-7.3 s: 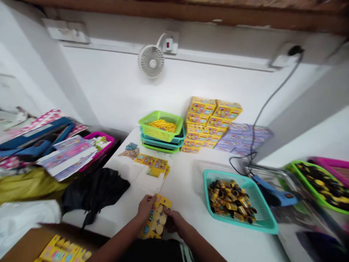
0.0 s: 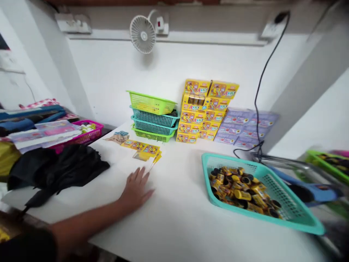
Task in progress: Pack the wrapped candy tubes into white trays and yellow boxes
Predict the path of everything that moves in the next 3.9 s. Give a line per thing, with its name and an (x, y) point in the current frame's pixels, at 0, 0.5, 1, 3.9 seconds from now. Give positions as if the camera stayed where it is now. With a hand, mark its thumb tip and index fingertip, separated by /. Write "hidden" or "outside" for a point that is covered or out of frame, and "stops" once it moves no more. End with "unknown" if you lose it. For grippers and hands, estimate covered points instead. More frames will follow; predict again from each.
yellow folding box with white interior: (143, 155) (148, 158) (160, 166) outside

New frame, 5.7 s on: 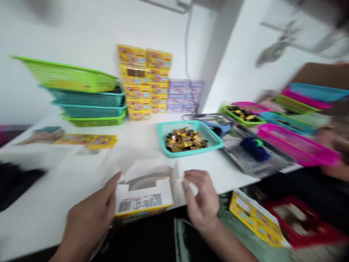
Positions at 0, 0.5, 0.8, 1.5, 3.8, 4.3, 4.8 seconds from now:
yellow folding box with white interior: hidden (145, 189) (149, 190) (148, 193) hidden (145, 165) (133, 151)
right hand: (179, 190)/(176, 182) (155, 180)/(158, 166) (159, 180)/(161, 163) (153, 185)/(153, 172) unknown

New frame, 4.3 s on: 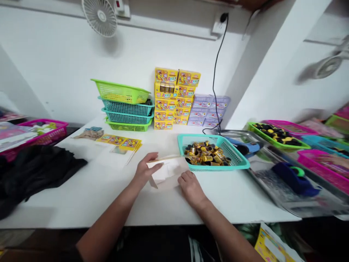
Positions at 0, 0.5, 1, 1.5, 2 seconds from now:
yellow folding box with white interior: (168, 172) (159, 156) (157, 154) (160, 155) (161, 155)
left hand: (160, 163)/(156, 154) (151, 149)/(150, 146) (147, 145)/(148, 146) (149, 145)/(150, 144) (149, 146)/(151, 145)
right hand: (182, 183)/(176, 185) (185, 175)/(181, 170) (201, 160)/(203, 157) (189, 156)/(187, 152) (184, 153)/(184, 146)

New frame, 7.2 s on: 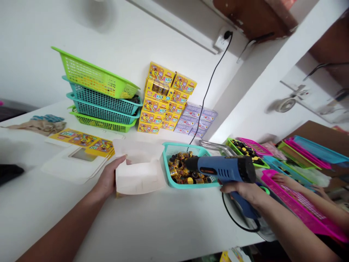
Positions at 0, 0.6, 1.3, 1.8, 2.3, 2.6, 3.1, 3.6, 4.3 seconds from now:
blue heat gun: hidden (230, 171) (227, 173) (230, 162) (224, 163) (220, 164) (222, 159) (217, 150) (223, 155)

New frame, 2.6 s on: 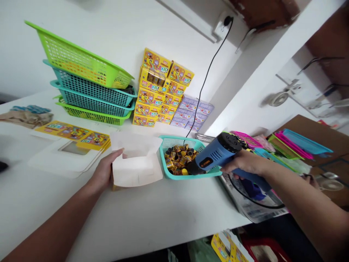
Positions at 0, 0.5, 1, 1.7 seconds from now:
blue heat gun: (215, 155) (218, 150) (213, 142) (218, 147)
right hand: (222, 170)/(224, 166) (219, 166)/(219, 161) (210, 158)/(212, 151) (219, 161)/(220, 155)

